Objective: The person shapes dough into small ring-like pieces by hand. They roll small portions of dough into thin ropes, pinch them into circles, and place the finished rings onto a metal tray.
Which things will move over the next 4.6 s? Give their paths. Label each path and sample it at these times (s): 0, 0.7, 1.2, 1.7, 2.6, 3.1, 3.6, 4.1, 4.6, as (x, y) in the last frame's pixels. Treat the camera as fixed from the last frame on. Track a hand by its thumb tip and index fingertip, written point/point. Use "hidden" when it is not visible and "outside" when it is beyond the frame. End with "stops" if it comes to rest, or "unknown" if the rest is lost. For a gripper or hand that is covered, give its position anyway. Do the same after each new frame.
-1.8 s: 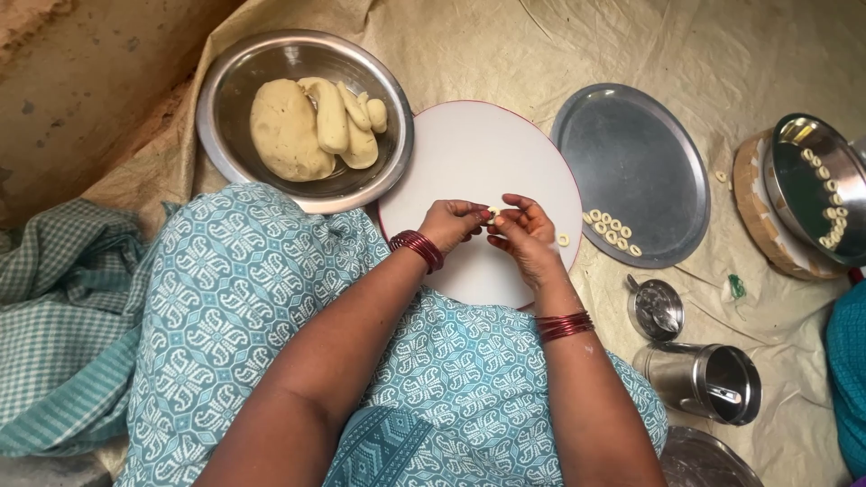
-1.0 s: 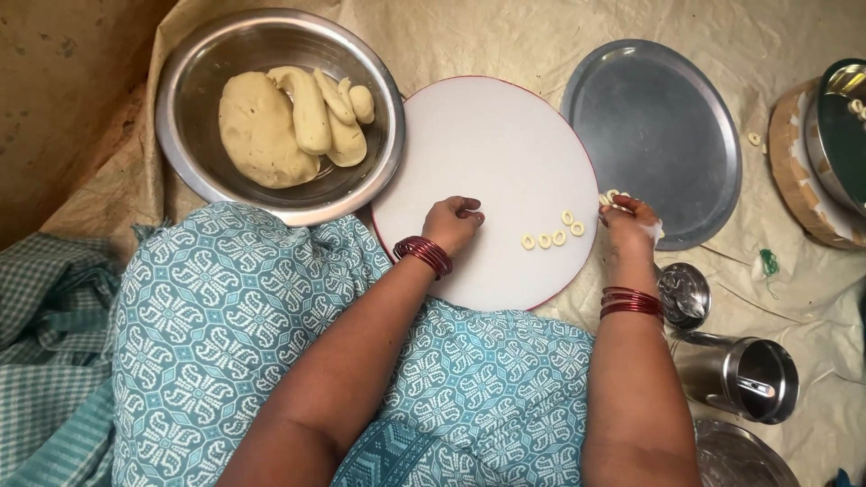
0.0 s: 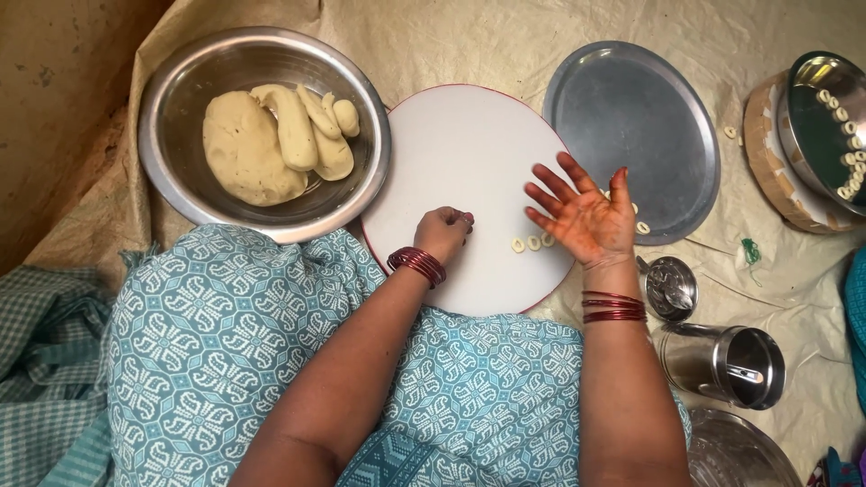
left hand: (469, 219)/(468, 227) (595, 205)/(580, 141) (628, 219)/(637, 193) (652, 253)/(637, 218) (648, 252)/(650, 200) (642, 262)/(633, 229) (607, 248)/(655, 227) (555, 225)/(611, 189) (571, 252)/(570, 250)
right hand: (624, 167)/(557, 160) (718, 151)/(624, 96) (767, 167)/(657, 92) (790, 162)/(689, 79) (787, 166)/(688, 84) (774, 181)/(686, 99) (790, 183)/(719, 99) (706, 180)/(624, 127) outside/(853, 213)

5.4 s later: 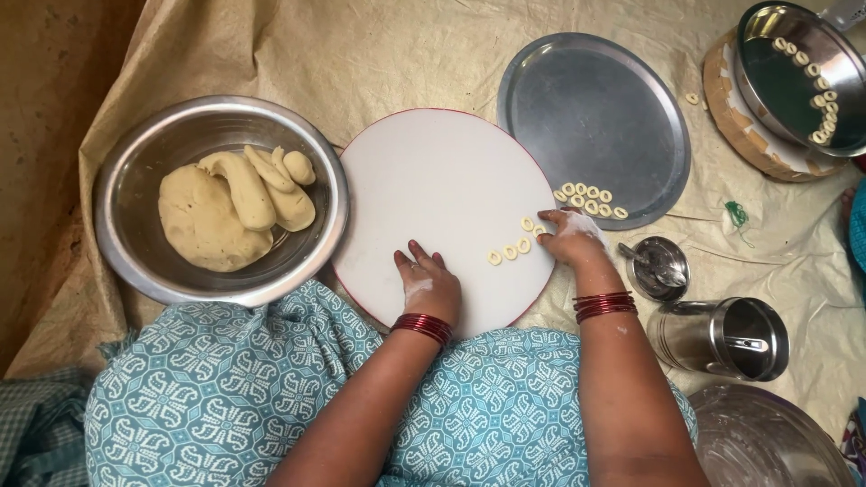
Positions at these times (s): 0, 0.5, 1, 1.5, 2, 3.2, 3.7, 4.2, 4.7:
small dough ring: (526, 223) (526, 223) (526, 223) (526, 223) (526, 223) (515, 206) (614, 207) stops
small dough ring: (539, 231) (532, 241) (614, 193) (603, 208) stops
left hand: (439, 300)/(432, 249) (432, 305)/(423, 255) (421, 292)/(414, 255) (416, 299)/(412, 268) stops
right hand: (539, 238)/(542, 213) (530, 247)/(538, 236) (608, 193)/(621, 188) (609, 208)/(612, 205) (619, 212)/(605, 201) (522, 221)/(523, 207) (617, 210)/(625, 205) (628, 207)/(625, 203) (558, 209)/(556, 196)

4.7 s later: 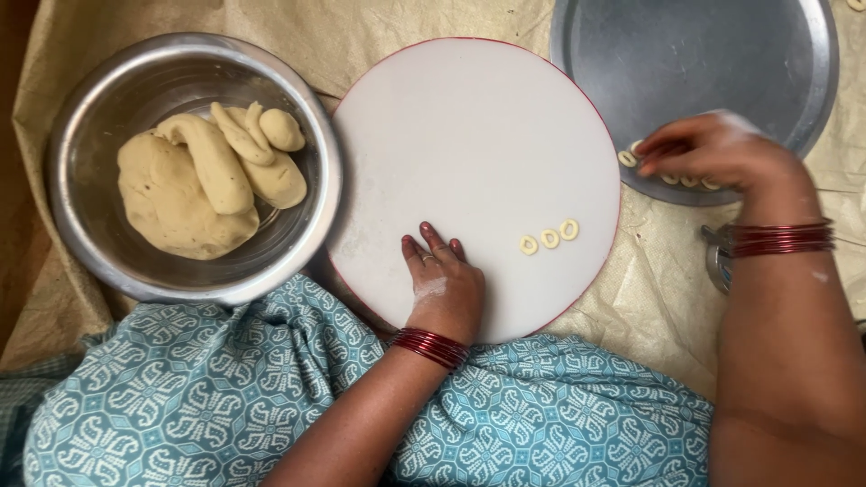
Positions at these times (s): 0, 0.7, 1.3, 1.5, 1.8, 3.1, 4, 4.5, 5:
small dough ring: (568, 229) (565, 241) (654, 134) (626, 137) stops
small dough ring: (549, 238) (549, 238) (549, 238) (549, 238) (549, 238) (580, 204) (744, 170) stops
right hand: (644, 173)/(642, 153) (578, 244)/(577, 228) (656, 145)/(666, 129) (633, 145)/(639, 133) (634, 142)/(635, 134) (581, 217)/(581, 197) (764, 169)/(781, 156) (763, 178)/(787, 160) (756, 186)/(756, 170)

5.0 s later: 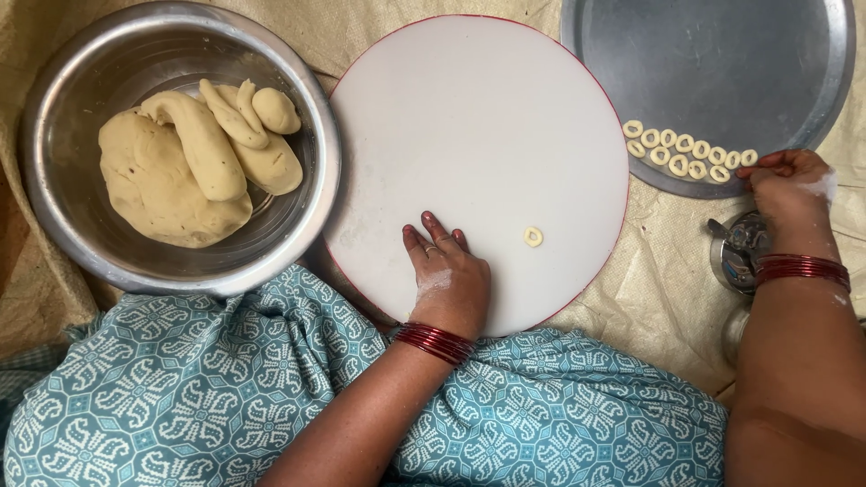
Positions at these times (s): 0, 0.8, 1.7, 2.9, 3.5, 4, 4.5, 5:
small dough ring: (533, 237) (531, 235) (734, 154) (747, 174) stops
thin dough rope: (231, 115) (231, 115) (231, 115) (231, 115) (231, 115) (231, 115) (261, 126) (267, 117)
left hand: (456, 278)/(454, 230) (461, 279)/(453, 228) (459, 281)/(454, 227) (460, 279)/(454, 228) (466, 267)/(459, 210) (223, 180)/(194, 125) (281, 155)/(252, 94) (231, 39)/(256, 64)
right hand: (760, 175)/(761, 158) (540, 242)/(527, 222) (727, 156)/(747, 143) (784, 154)/(786, 153) (523, 229)/(529, 205) (485, 277)/(493, 235) (482, 264)/(488, 235) (472, 266)/(481, 239)

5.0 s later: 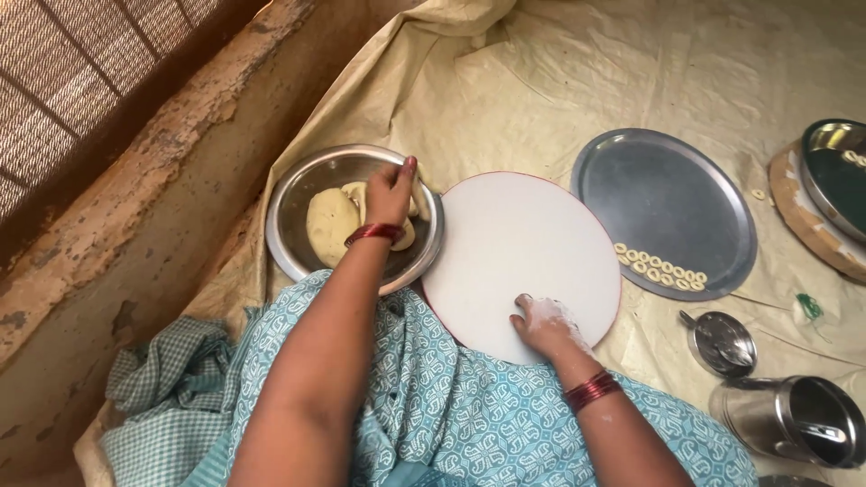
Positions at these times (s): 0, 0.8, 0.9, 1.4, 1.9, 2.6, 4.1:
thin dough rope: (418, 198) (516, 297) (516, 296) (552, 311) (542, 293) (492, 259) (567, 293)
left hand: (417, 160)/(416, 174) (512, 298)/(511, 297) (510, 298)/(509, 297) (475, 226)/(461, 217) (459, 181)/(456, 195) (460, 223)/(470, 222) (546, 302)/(550, 272)
right hand: (512, 318)/(517, 303) (521, 308)/(514, 288) (524, 301)/(513, 285) (556, 286)/(536, 289) (554, 270)/(534, 270) (543, 258)/(497, 248) (611, 238)/(565, 220)

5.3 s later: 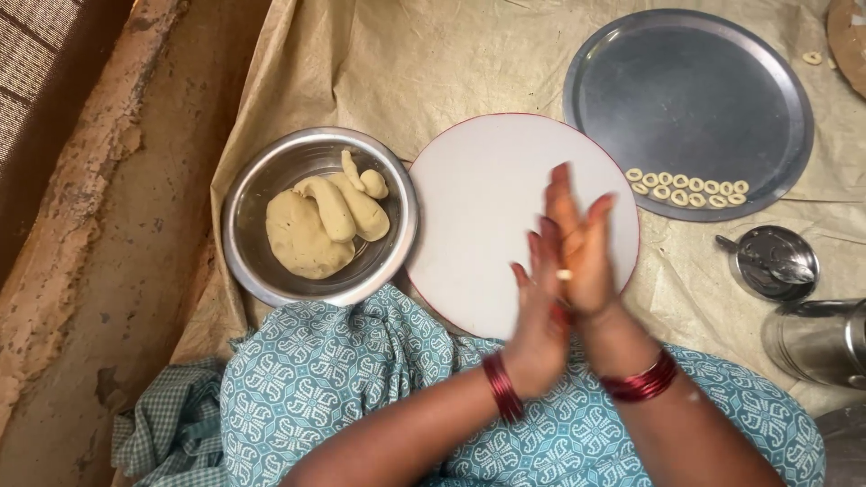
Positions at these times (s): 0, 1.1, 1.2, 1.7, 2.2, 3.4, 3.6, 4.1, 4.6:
thin dough rope: (563, 275) (475, 228) (489, 232) (535, 209) (522, 252) (506, 240) (497, 271) (497, 204) (496, 251)
left hand: (552, 306)/(544, 228) (408, 196)/(458, 179) (424, 190)/(459, 177) (500, 215)/(495, 193) (473, 206)/(456, 182) (399, 153)/(367, 134) (404, 155)/(371, 134) (409, 156)/(374, 135) (419, 156)/(384, 135)
right hand: (615, 196)/(557, 162) (498, 262)/(502, 211) (507, 251)/(510, 212) (543, 217)/(553, 198) (557, 223)/(569, 203) (520, 199)/(547, 164) (519, 267)/(529, 224) (541, 119)/(566, 100) (518, 267)/(539, 222)

